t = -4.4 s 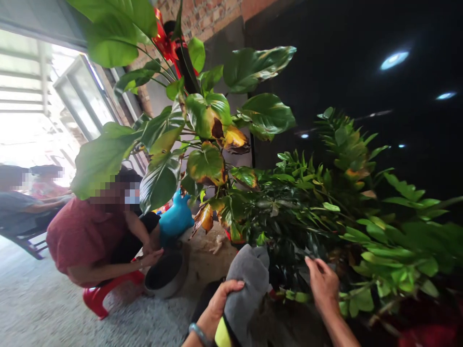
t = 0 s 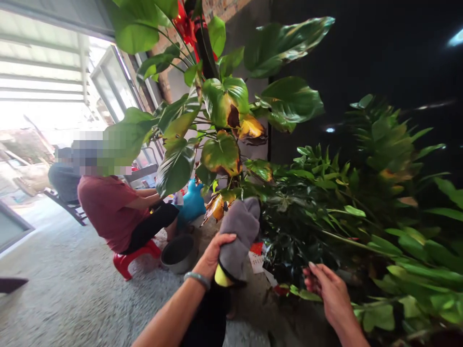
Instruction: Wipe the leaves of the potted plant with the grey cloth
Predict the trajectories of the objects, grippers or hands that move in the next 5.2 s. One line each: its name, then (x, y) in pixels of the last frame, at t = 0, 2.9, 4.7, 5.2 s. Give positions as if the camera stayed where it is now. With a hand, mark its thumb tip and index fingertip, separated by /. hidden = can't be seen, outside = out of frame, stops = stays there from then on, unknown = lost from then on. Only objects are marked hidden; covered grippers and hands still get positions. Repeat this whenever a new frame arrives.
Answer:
grey cloth with yellow patch: (237, 241) (279, 221) (263, 251) (275, 256)
left hand: (237, 238)/(240, 234) (270, 229)/(282, 220) (257, 251)/(269, 239) unknown
right hand: (305, 262)/(309, 270) (308, 268)/(308, 274) (307, 268)/(311, 275) (311, 272)/(312, 280)

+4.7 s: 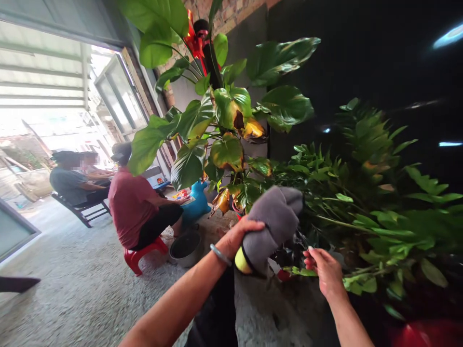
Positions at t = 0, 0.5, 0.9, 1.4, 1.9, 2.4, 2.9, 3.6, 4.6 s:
grey cloth with yellow patch: (268, 229) (277, 233) (285, 235) (295, 238) (276, 242) (254, 254) (254, 246) (258, 240) (294, 257)

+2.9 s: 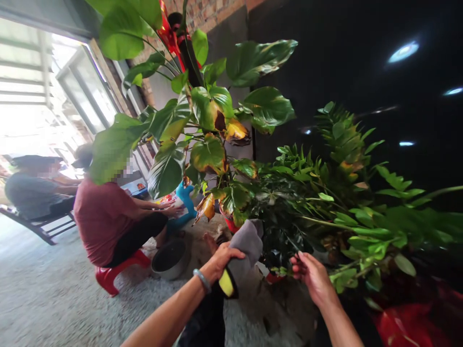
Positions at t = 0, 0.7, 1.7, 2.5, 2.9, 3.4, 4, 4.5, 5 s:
grey cloth with yellow patch: (242, 254) (244, 248) (282, 263) (282, 215) (280, 212) (276, 218) (229, 203) (230, 210) (229, 214)
left hand: (244, 251)/(246, 245) (238, 254)/(244, 243) (278, 258)/(285, 253) (280, 222)/(282, 216) (277, 222)/(282, 214) (270, 231)/(275, 221) (232, 213)/(236, 208) (236, 215)/(234, 210) (234, 217)/(233, 212)

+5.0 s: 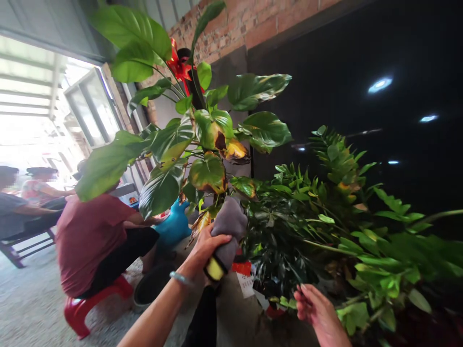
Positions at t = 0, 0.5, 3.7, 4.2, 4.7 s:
grey cloth with yellow patch: (226, 236) (233, 244) hidden (253, 246) (258, 258)
left hand: (232, 240)/(231, 234) (236, 251)/(235, 244) (251, 226)/(255, 227) unknown

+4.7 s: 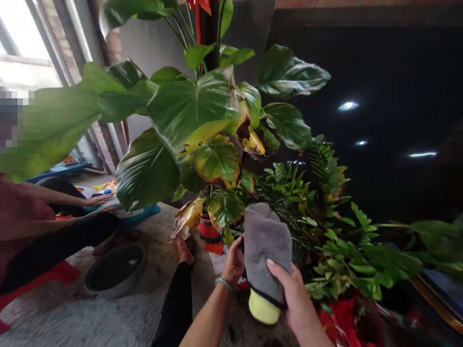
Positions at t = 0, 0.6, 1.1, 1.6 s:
grey cloth with yellow patch: (268, 260) (287, 287) (300, 296) (297, 295)
right hand: (268, 262)/(265, 260) (294, 281)/(284, 281) (304, 284)/(295, 283) (297, 281)/(289, 280)

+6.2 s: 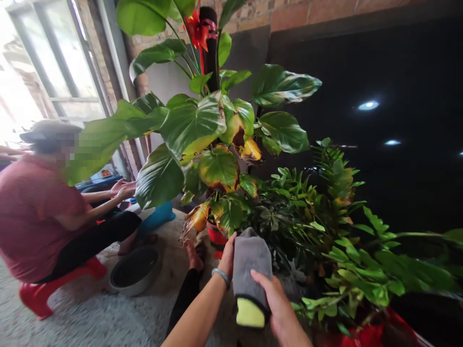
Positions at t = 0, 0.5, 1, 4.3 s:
grey cloth with yellow patch: (252, 277) (251, 284) (260, 276) (273, 321)
left hand: (239, 232)/(245, 235) (237, 244)/(241, 240) (246, 247)/(251, 246) unknown
right hand: (251, 269)/(251, 267) (250, 281)/(248, 278) (258, 271)/(259, 271) (272, 309)/(270, 304)

